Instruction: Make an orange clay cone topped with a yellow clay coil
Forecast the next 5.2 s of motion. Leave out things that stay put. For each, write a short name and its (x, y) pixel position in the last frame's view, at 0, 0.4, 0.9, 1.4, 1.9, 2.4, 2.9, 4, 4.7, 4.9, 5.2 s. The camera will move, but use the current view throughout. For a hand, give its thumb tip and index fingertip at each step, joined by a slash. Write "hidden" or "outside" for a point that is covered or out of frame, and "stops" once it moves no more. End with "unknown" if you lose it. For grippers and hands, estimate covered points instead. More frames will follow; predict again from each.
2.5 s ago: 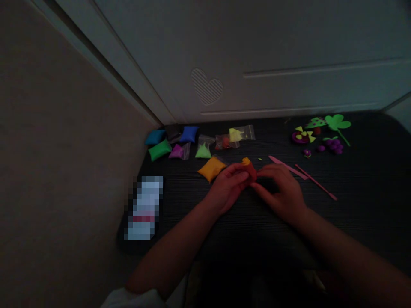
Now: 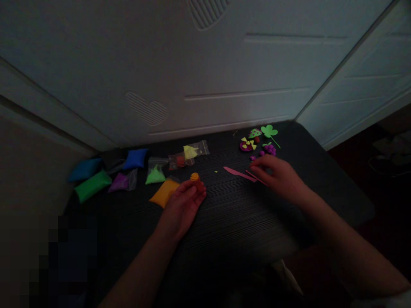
orange clay cone with yellow coil: (197, 182) (200, 186) (205, 189) (204, 191) (204, 193) (204, 196) (204, 194) (212, 189) (209, 196) stops
small green clay sprig: (251, 169) (260, 165) stops
left hand: (197, 188)/(194, 181) (201, 189)/(199, 183) (208, 193)/(208, 188) (209, 191)/(209, 191) (209, 194)/(207, 192) (208, 196)/(205, 194) (192, 198)/(188, 188) (216, 198)/(194, 170) (214, 203)/(200, 176) stops
right hand: (251, 171)/(249, 171) (204, 200)/(208, 191) (213, 195)/(212, 190) (212, 196)/(210, 193) (211, 199)/(208, 193) (211, 200)/(206, 195) (211, 200)/(209, 194) (216, 196)/(215, 189) (214, 201)/(209, 195) stops

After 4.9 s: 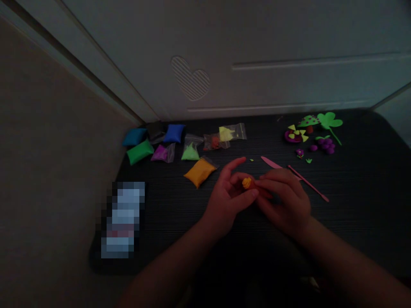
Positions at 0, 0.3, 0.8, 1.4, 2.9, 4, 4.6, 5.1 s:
orange clay cone with yellow coil: (252, 185) (251, 184) (249, 183) (233, 176) (244, 179) (247, 179) (238, 169) (238, 167)
pink plastic clay knife: (275, 165) (275, 165) (275, 165) (275, 165) (334, 162) hidden (322, 177) (319, 177)
left hand: (259, 193)/(244, 161) (258, 192)/(244, 160) (256, 187)/(242, 159) (238, 173)/(226, 152) (241, 178)/(246, 173) (242, 179)/(253, 175) (234, 169)/(244, 163) (235, 168)/(239, 162)
right hand: (255, 193)/(255, 184) (254, 193)/(254, 185) (256, 191)/(254, 185) (274, 166)/(276, 155) (315, 174)/(310, 155) unknown

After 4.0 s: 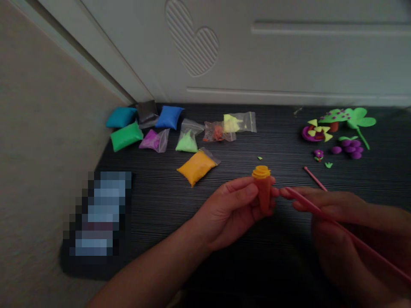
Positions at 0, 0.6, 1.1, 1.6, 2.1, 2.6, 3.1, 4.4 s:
orange clay cone with yellow coil: (263, 188) (247, 169) (248, 167) (263, 182) (267, 186) (266, 185) (265, 184) (264, 178)
pink plastic clay knife: hidden (379, 200) (380, 201) (366, 238) (343, 240) (323, 232) (333, 242) (315, 234)
left hand: (256, 187)/(271, 182) (242, 169)/(256, 163) (243, 168)/(250, 161) (263, 186)/(265, 179) (264, 187)/(272, 181) (264, 185)/(272, 183) (262, 186)/(269, 180) (259, 182)/(266, 177)

